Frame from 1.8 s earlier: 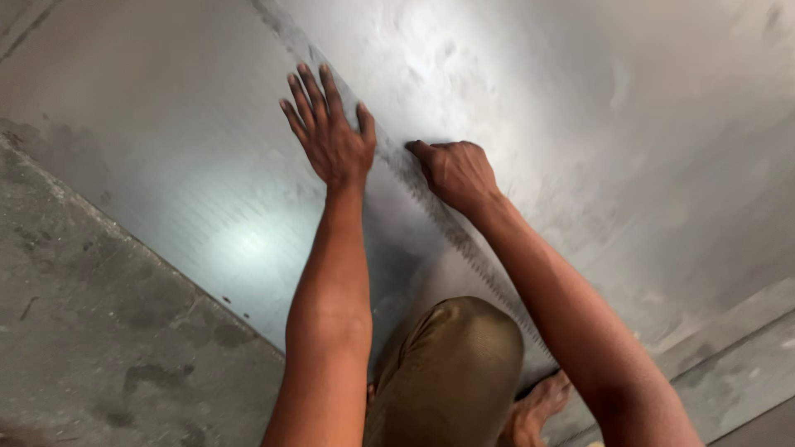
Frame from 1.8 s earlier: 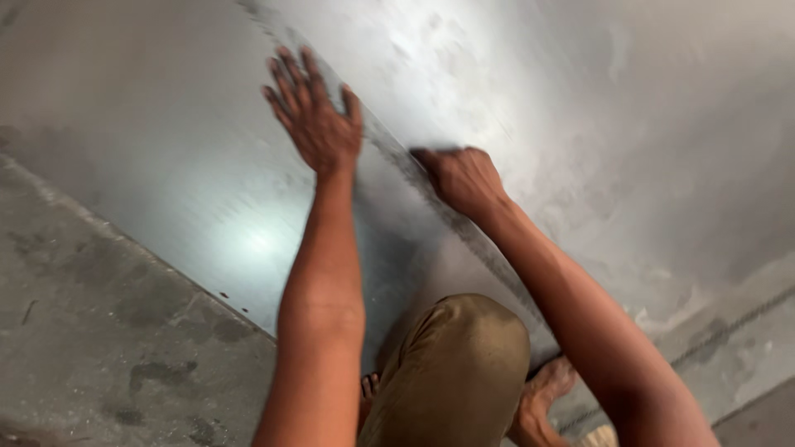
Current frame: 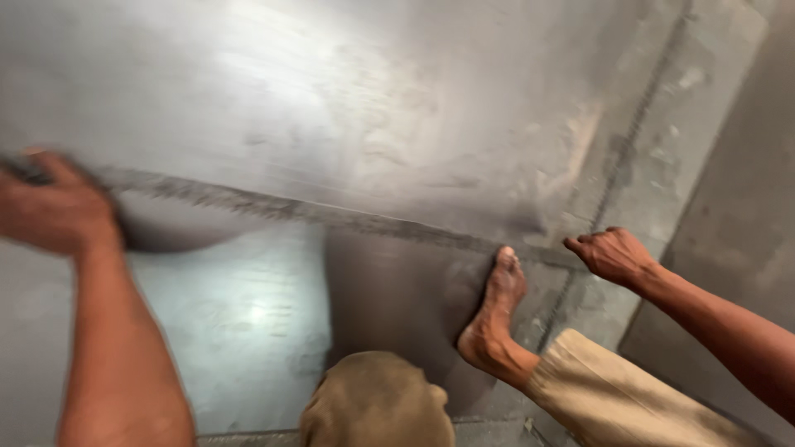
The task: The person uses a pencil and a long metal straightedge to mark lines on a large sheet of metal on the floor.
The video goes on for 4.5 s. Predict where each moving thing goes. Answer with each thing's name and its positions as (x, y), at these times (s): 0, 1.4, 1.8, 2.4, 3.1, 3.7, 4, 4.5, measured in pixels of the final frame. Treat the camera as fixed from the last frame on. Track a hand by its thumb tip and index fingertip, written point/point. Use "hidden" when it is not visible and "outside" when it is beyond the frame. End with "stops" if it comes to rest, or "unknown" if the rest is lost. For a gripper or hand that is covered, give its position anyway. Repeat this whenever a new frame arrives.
long toothed saw blade straightedge: hidden (229, 202) (229, 194) (165, 335) (199, 337) (207, 372) (204, 394) (155, 384)
small dark pencil-like scriber: (570, 243) (551, 248) (471, 234) (446, 277) (420, 325) (401, 378) hidden hidden
right hand: (570, 245)/(559, 236) (561, 258)/(541, 239) (478, 250)/(476, 233) (407, 253)/(409, 241) (405, 329)/(412, 322) (391, 379)/(406, 353) (394, 404)/(402, 396) (394, 379)/(421, 364)

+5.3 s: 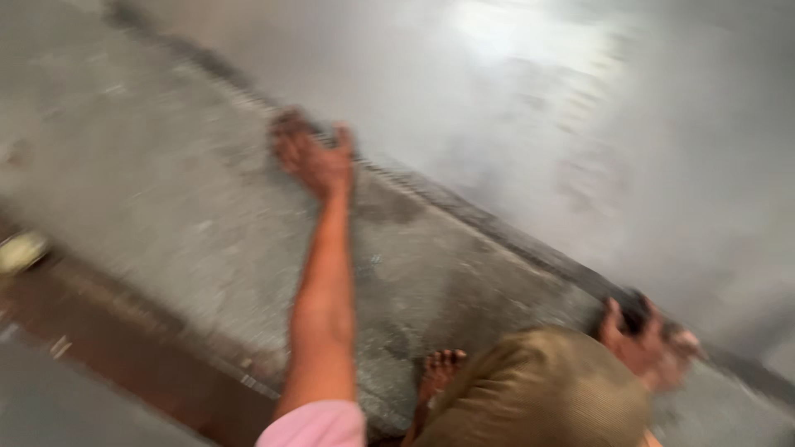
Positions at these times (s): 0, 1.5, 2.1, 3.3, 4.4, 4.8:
long toothed saw blade straightedge: (416, 186) (454, 219) (457, 215) (469, 173) (421, 154) (430, 169)
small dark pencil-like scriber: hidden hidden hidden (667, 283) (651, 298) (649, 302)
large metal sheet: (547, 99) (547, 99) (524, 101) (553, 40) stops
left hand: (340, 126)/(287, 110) (421, 180)/(419, 181) (415, 186)/(413, 194) (398, 91)/(329, 88) (345, 95)/(293, 77) (344, 99)/(292, 87)
right hand: (608, 305)/(640, 307) (611, 332)/(599, 317) (608, 327)/(605, 314) (656, 277)/(689, 271) (646, 280)/(685, 279) (644, 297)/(683, 293)

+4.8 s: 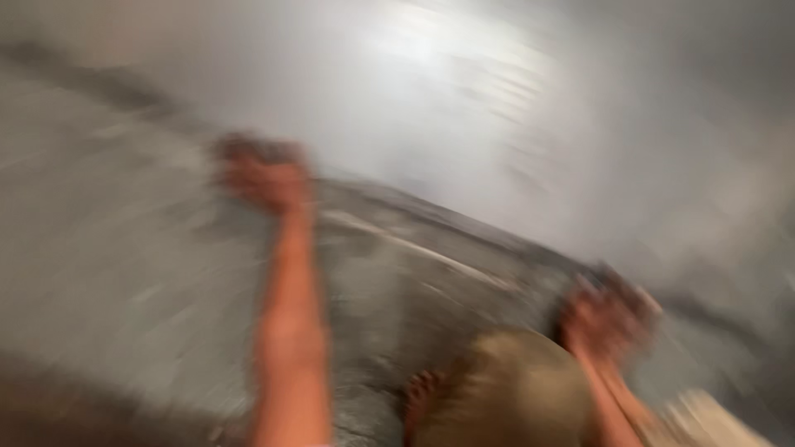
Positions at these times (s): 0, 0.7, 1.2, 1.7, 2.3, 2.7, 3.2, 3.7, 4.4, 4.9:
long toothed saw blade straightedge: (379, 196) (390, 209) (373, 199) (335, 175) (329, 172) (330, 172) (333, 171) (344, 180) (363, 195) (370, 200)
small dark pencil-like scriber: (595, 286) (592, 295) (609, 250) (305, 91) (104, 50) (108, 75) (87, 53) (530, 224) (523, 238) (653, 283)
right hand: (590, 282)/(620, 272) (583, 288)/(611, 278) (599, 252)/(617, 240) (315, 96)/(305, 87) (123, 48)/(107, 47) (121, 65)/(105, 67) (105, 48)/(95, 51) (531, 228)/(503, 211) (546, 255)/(522, 232) (684, 303)/(658, 284)

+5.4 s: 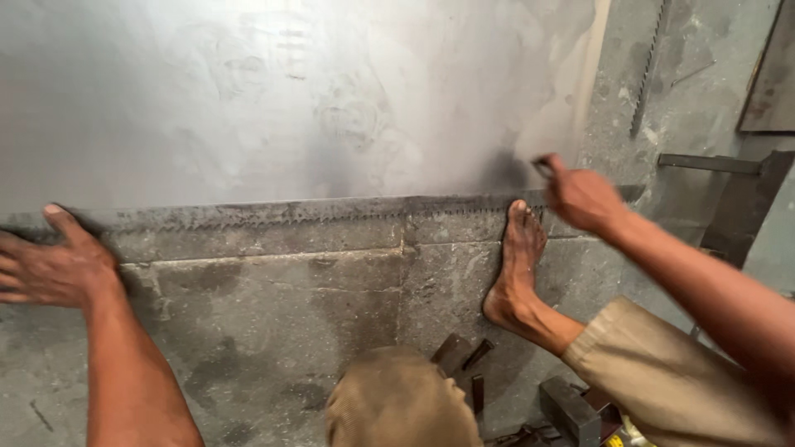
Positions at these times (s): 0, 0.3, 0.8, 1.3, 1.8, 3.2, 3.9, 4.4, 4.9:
long toothed saw blade straightedge: (229, 218) (233, 220) (236, 224) (194, 213) (190, 213) (202, 193) (226, 212) (239, 218) (230, 216)
small dark pencil-like scriber: (542, 165) (480, 197) hidden hidden hidden hidden hidden hidden hidden
right hand: (553, 183)/(547, 163) (470, 215)/(486, 192) (468, 222)/(490, 201) (481, 219)/(495, 198) (477, 214)/(495, 196) (461, 177)/(482, 154) (479, 218)/(505, 187) (460, 222)/(486, 196) (465, 223)/(491, 201)

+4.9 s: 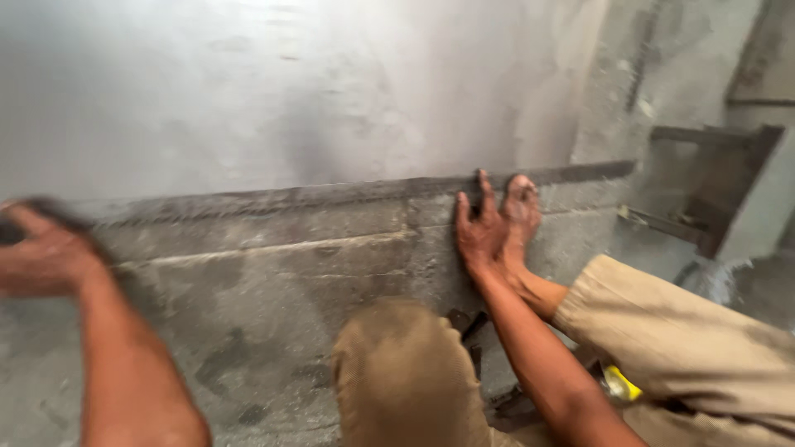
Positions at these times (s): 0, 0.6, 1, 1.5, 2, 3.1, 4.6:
long toothed saw blade straightedge: (224, 204) (149, 197) (131, 202) (128, 200) (124, 199) (125, 201) (217, 194)
small dark pencil-like scriber: hidden (193, 85) outside outside outside outside (544, 145)
left hand: (6, 200)/(7, 230) (20, 184)/outside (40, 182)/outside (52, 179)/outside (43, 182)/outside (44, 182)/outside (8, 191)/outside
right hand: (464, 197)/(489, 174) (199, 85)/(174, 71) outside outside outside outside (556, 155)/(551, 139)

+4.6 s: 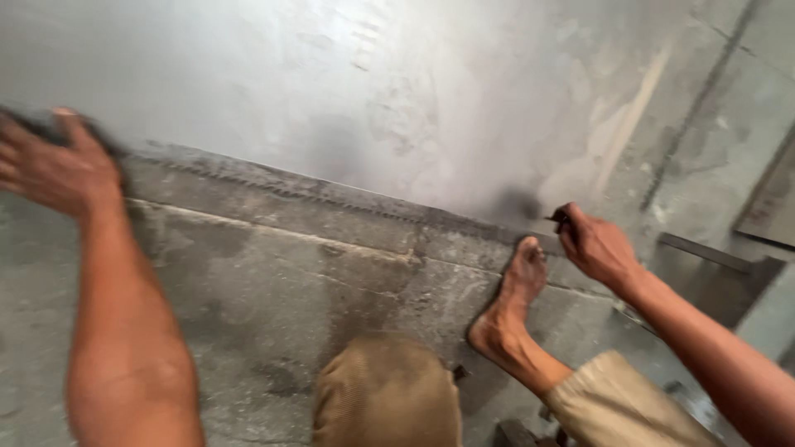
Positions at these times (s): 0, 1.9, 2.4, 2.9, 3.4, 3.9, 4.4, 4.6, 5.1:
long toothed saw blade straightedge: (242, 174) (246, 189) (251, 189) (246, 186) (190, 161) (178, 158) (180, 157) (178, 155) (182, 160)
small dark pencil-like scriber: (556, 220) (475, 259) (473, 257) (479, 257) (363, 110) outside outside outside outside
left hand: (60, 107)/outside (65, 135)/(68, 163) unknown
right hand: (565, 232)/(564, 217) (457, 246)/(486, 232) (457, 245)/(486, 230) (463, 247)/(489, 234) (358, 117)/(355, 99) outside outside outside outside

